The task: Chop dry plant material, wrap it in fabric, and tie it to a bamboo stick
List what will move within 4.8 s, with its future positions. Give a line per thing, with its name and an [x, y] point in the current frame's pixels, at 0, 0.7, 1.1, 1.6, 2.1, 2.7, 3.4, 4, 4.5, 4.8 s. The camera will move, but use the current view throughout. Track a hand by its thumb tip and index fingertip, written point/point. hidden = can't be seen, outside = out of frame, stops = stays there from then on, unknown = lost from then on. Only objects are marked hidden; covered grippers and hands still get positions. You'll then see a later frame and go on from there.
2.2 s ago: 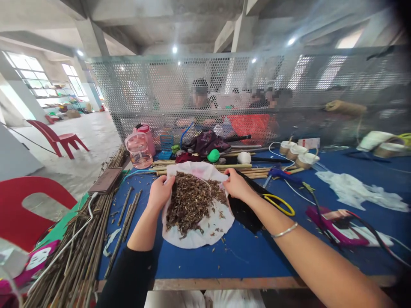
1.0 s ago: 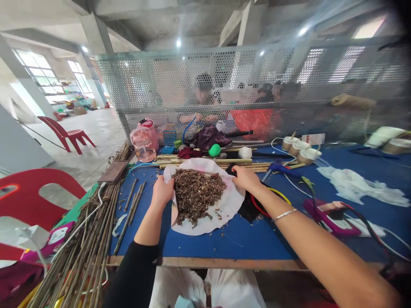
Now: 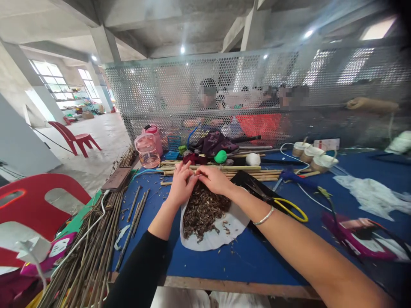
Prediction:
patterned fabric wrap with chopped dry plants: [210, 212] [213, 205] [212, 201] [212, 203] [207, 202] [215, 209] [214, 215] stops
left hand: [196, 176]/[195, 179] [190, 173]/[191, 172] [187, 174]/[188, 175] [187, 174]/[189, 176] [189, 175]/[192, 180] [194, 180]/[195, 184] [183, 170]/[188, 168] [211, 178]/[217, 175] [204, 178]/[201, 160] [198, 185]/[197, 173]
right hand: [198, 174]/[197, 176] [181, 247]/[184, 236] [199, 221]/[202, 226] [185, 216]/[187, 220] [205, 188]/[206, 194] [207, 184]/[201, 179] [189, 187]/[188, 178] [194, 186]/[189, 179] [197, 188]/[195, 185] [198, 188]/[198, 185]

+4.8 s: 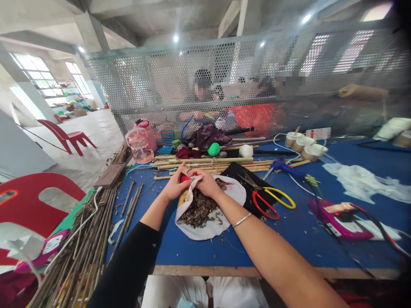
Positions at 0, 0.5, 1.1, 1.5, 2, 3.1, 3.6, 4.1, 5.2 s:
patterned fabric wrap with chopped dry plants: [205, 208] [201, 204] [200, 207] [199, 205] [198, 204] [200, 204] [199, 203] [197, 203] [198, 198]
left hand: [189, 179]/[188, 167] [167, 168]/[171, 175] [173, 170]/[179, 170] [173, 169]/[177, 175] [173, 168]/[174, 170] [167, 167]/[171, 174] [164, 167]/[169, 174] [161, 168]/[167, 173] [174, 168]/[176, 175]
right hand: [189, 181]/[189, 179] [192, 175]/[191, 164] [178, 186]/[182, 186] [209, 165]/[192, 174] [232, 161]/[207, 162] [182, 184]/[169, 176] [179, 191]/[176, 192] [182, 178]/[179, 175] [175, 244]/[188, 234]

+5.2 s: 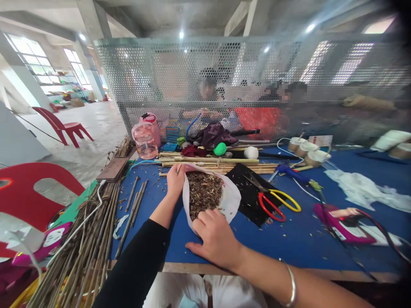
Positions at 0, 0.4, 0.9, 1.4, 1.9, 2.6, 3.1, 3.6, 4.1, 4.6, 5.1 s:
patterned fabric wrap with chopped dry plants: [208, 197] [208, 187] [203, 190] [205, 191] [211, 193] [215, 191] [213, 189] [213, 186] [208, 188] [207, 193] [214, 197]
left hand: [184, 164]/[184, 172] [185, 165]/[186, 172] [180, 163]/[182, 174] [201, 179]/[196, 179] [196, 185]/[187, 186] [193, 186]/[183, 186] [193, 181]/[183, 183] [194, 182]/[199, 182] [191, 179]/[192, 175] [191, 184]/[197, 177] [205, 181]/[210, 174]
right hand: [185, 241]/[198, 232] [204, 192]/[199, 194] [195, 187]/[195, 187] [206, 173]/[203, 177] [226, 200]/[232, 188] [230, 184]/[239, 181] [223, 178]/[229, 179] [222, 169]/[222, 171] [216, 188]/[218, 183] [213, 193]/[219, 191] [216, 186]/[218, 188]

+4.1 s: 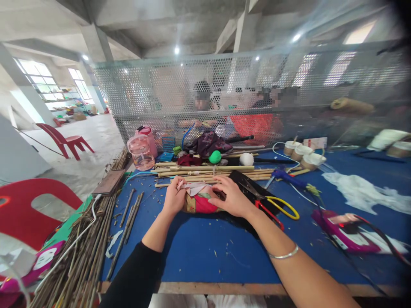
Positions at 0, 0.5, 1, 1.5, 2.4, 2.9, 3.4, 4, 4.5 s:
patterned fabric wrap with chopped dry plants: [202, 198] [201, 205] [207, 209] [210, 208] [204, 194] [218, 217] [210, 212] [200, 196] [205, 205]
left hand: [184, 190]/[185, 186] [184, 196]/[189, 188] [197, 193]/[202, 185] [203, 202]/[195, 206] [195, 187]/[200, 186] [205, 203]/[217, 206] [223, 208]/[229, 187] [192, 182]/[188, 178] [207, 196]/[206, 192]
right hand: [210, 199]/[211, 193] [207, 204]/[213, 202] [208, 197]/[211, 199] [223, 187]/[225, 192] [231, 176]/[233, 174] [206, 160]/[209, 161] [198, 174]/[196, 175] [219, 175]/[216, 170] [207, 178]/[207, 184]

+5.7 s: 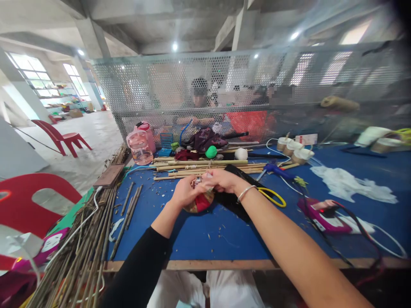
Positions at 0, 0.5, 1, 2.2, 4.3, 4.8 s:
patterned fabric wrap with chopped dry plants: [200, 197] [199, 197] [195, 194] [197, 193] [194, 195] [198, 211]
left hand: [206, 187]/[198, 188] [207, 196]/[197, 175] [203, 190]/[195, 172] [192, 177]/[195, 171] [204, 190]/[205, 190] [211, 191]/[224, 172]
right hand: [201, 182]/[204, 182] [202, 178]/[204, 172] [205, 184]/[196, 184] [202, 177]/[206, 178] unknown

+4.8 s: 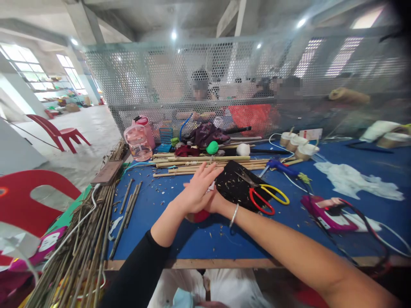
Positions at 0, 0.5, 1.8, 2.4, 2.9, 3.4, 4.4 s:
patterned fabric wrap with chopped dry plants: [198, 210] [199, 205] [206, 194] [198, 185] [198, 192] stops
scissors with red and yellow handles: [256, 188] [256, 188] [256, 188] [256, 186] [259, 188] [266, 190] [266, 190]
left hand: [212, 190]/[226, 169] [220, 184]/[225, 187] [215, 194]/[221, 183] [202, 182]/[202, 172] [204, 187]/[203, 186] stops
right hand: [187, 196]/[180, 180] [192, 191]/[190, 188] [195, 178]/[192, 170] [253, 178]/[253, 174] [264, 179]/[267, 189] [202, 188]/[197, 187] [196, 188]/[191, 185]

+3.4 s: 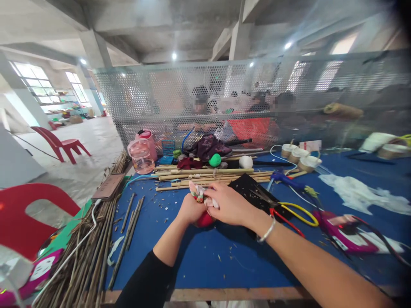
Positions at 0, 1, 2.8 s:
left hand: [210, 204]/[209, 201] [209, 205]/[209, 202] [200, 194]/[201, 192]
right hand: [209, 206]/[204, 205] [203, 206]/[198, 203] [201, 220]/[193, 201]

